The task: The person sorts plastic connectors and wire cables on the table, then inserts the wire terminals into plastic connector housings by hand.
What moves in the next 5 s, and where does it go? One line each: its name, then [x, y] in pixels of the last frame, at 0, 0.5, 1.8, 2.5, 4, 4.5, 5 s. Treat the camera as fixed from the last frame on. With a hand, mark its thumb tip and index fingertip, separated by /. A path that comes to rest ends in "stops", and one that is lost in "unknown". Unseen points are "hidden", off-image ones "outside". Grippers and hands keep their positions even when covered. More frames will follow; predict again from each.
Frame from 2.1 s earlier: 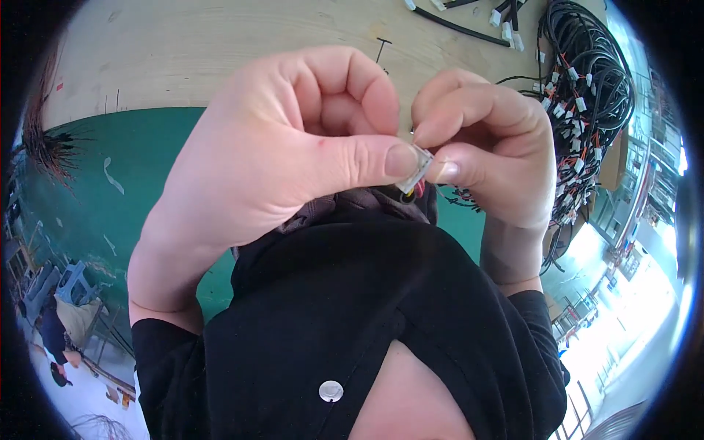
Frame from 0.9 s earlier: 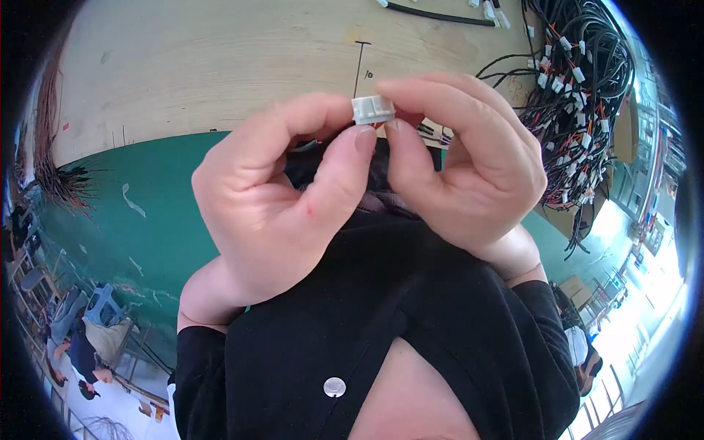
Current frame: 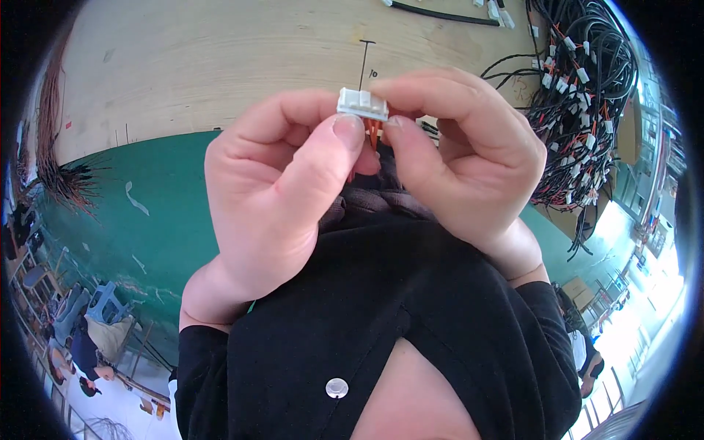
black branched cable harness with white connector: [366, 117] [377, 117] [374, 107] [371, 100] [488, 129] [535, 46] [535, 35]
left hand: [335, 123]/[363, 114] [347, 138]/[368, 110] [366, 132]/[373, 100] [354, 153]/[366, 145] [340, 178]/[345, 162] [408, 119]/[418, 153] [332, 186]/[327, 202]
right hand: [409, 126]/[394, 92] [414, 125]/[403, 91] [419, 107]/[425, 78] [516, 41]/[484, 25] [623, 95]/[612, 85] [649, 122]/[639, 99] [626, 72]/[618, 59]

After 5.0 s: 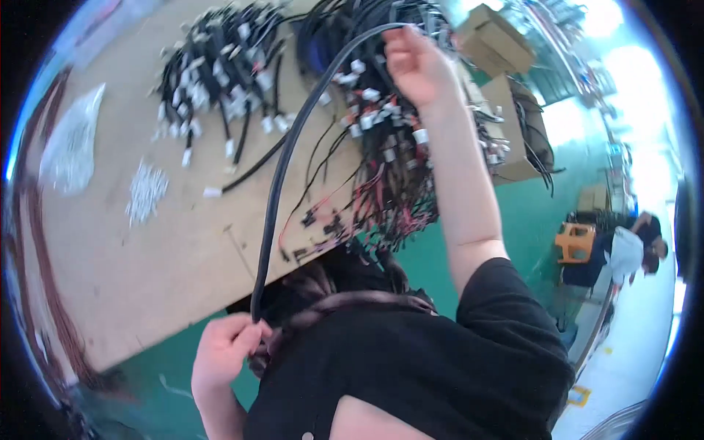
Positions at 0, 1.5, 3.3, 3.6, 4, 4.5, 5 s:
black branched cable harness with white connector: [293, 134] [533, 281] [525, 273] [504, 235] [494, 236] [487, 259] [496, 260]
left hand: [259, 329]/[266, 338] [516, 299]/[519, 294] [517, 282]/[515, 279] [510, 268]/[506, 266] [494, 267]/[489, 267] [478, 269]/[482, 251] [492, 270]/[492, 251]
right hand: [412, 30]/[397, 29] [561, 278]/[534, 281] [545, 269]/[526, 285] [529, 255]/[519, 259] [514, 247]/[509, 257] [522, 238]/[510, 249] [523, 248]/[505, 258]

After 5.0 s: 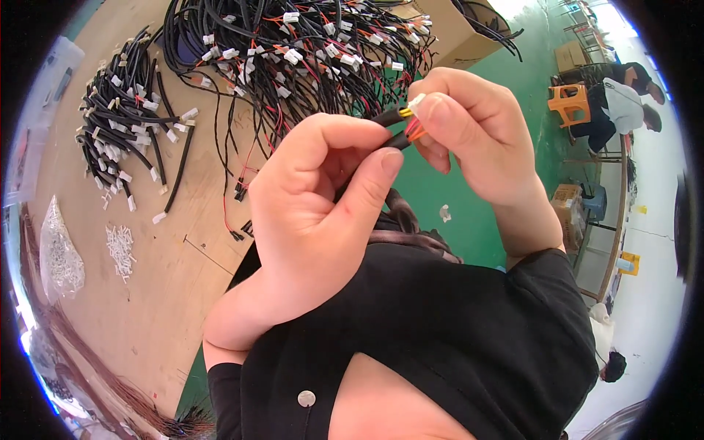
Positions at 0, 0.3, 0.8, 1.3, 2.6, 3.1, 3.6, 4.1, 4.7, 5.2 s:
black branched cable harness with white connector: [396, 141] [382, 144] [345, 108] [239, 191] [162, 288] [164, 271] [129, 361] [70, 369] [74, 327] [115, 351]
left hand: [393, 157]/[383, 132] [377, 165]/[372, 141] [290, 180]/[303, 158] [186, 324]/[191, 315] [182, 279]/[167, 270] [176, 259]/[166, 256] [129, 377]/[123, 368] [71, 365]/[72, 366] [76, 320]/[76, 326] [160, 128]/[182, 116]
right hand: [424, 106]/[418, 132] [439, 96]/[424, 119] [364, 39]/[356, 50] outside [108, 344]/[118, 340] [87, 312]/[115, 340] [224, 193]/[207, 189] [239, 240]/[224, 227] [234, 27]/[245, 15] [212, 175]/[219, 163]

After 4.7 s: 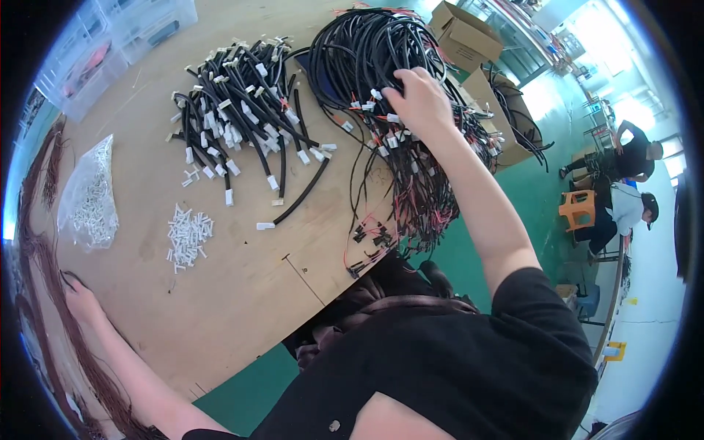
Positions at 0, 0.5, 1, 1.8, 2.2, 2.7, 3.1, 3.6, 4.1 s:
black branched cable harness with white connector: [68, 279] [125, 337] stops
long black cable with orange and red wires: hidden [331, 120] [426, 184] [327, 327] [337, 341] [333, 315] [361, 330] [349, 270] [367, 271]
short black cable with yellow wires and white connectors: hidden hidden hidden hidden [292, 120] [351, 259] [368, 290] [345, 267] [367, 271]
left hand: [74, 274]/[69, 280] [345, 151]/[355, 151] [333, 320]/[332, 316] [314, 289]/[319, 275] [300, 279]/[310, 272] [297, 260]/[309, 250] [341, 268]/[353, 265] [340, 282]/[345, 278] [356, 281]/[361, 278]
right hand: [392, 96]/[399, 90] [371, 212]/[371, 205] [491, 109]/[475, 100] [321, 189]/[307, 182] [297, 133]/[306, 126] [366, 269]/[334, 249] [361, 238]/[342, 237] [372, 239]/[361, 241] [373, 241]/[371, 253]

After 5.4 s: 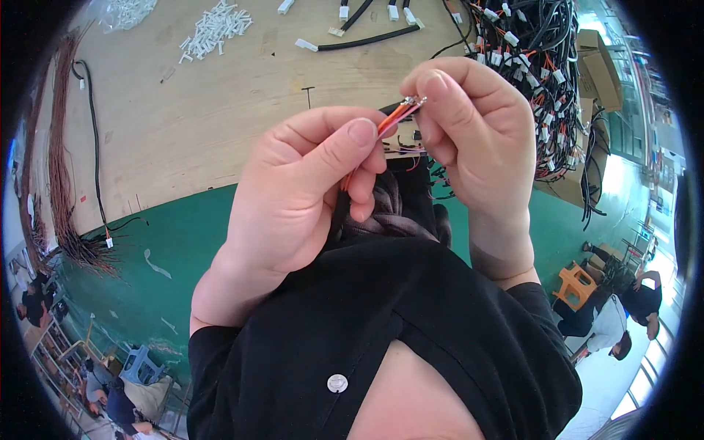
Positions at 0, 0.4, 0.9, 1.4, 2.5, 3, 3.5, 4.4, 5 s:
long black cable with orange and red wires: [341, 207] [337, 205] [340, 208] [334, 219] [311, 149] [309, 149] [304, 150] [324, 153] [315, 158]
short black cable with yellow wires and white connectors: [385, 110] [383, 117] [387, 126] [370, 130] [333, 91] [332, 107] [353, 115] [360, 116] [362, 119]
left hand: [360, 122]/[381, 120] [366, 134]/[376, 125] [369, 137]/[384, 134] [349, 120]/[359, 111] [356, 135]/[354, 129] [360, 141]/[360, 133] [360, 140]/[358, 132] [363, 141]/[367, 134] [359, 155]/[362, 148]
right hand: [430, 75]/[409, 85] [428, 95]/[413, 90] [420, 97]/[408, 99] [412, 101]/[401, 101] [429, 99]/[391, 85] [417, 102]/[379, 98] [413, 101]/[374, 98] [413, 112]/[377, 102] [422, 102]/[384, 98]

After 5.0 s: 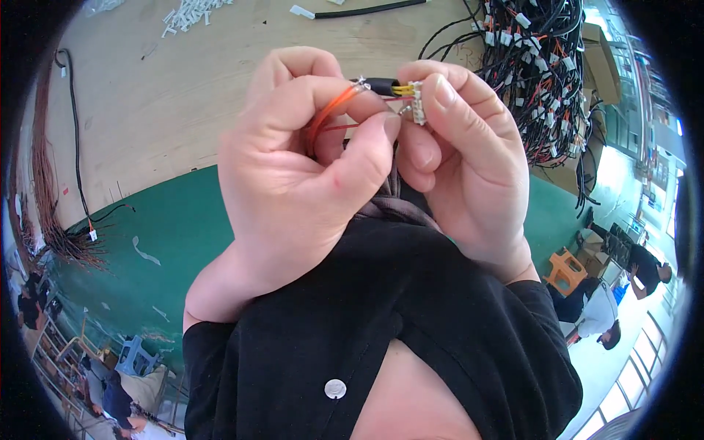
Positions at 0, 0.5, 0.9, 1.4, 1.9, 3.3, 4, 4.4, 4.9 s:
long black cable with orange and red wires: [316, 129] [310, 129] [312, 131] [321, 131] [380, 87] [385, 171] [318, 157] [317, 155] [329, 149]
short black cable with yellow wires and white connectors: [374, 85] [364, 85] [361, 84] [355, 74] [348, 60] [346, 99] [322, 75] [342, 87] [364, 83]
left hand: [368, 127]/[373, 118] [371, 128]/[371, 119] [372, 130]/[374, 118] [376, 121]/[378, 111] [368, 107]/[379, 94] [386, 143]/[383, 143] [366, 129]/[366, 121] [362, 136]/[367, 133] [385, 137]/[381, 129]
right hand: [446, 70]/[400, 63] [439, 74]/[398, 66] [436, 84]/[397, 74] [423, 88]/[397, 73] [461, 70]/[427, 53] [443, 79]/[407, 67] [436, 75]/[395, 64] [427, 86]/[404, 70] [434, 78]/[406, 64]

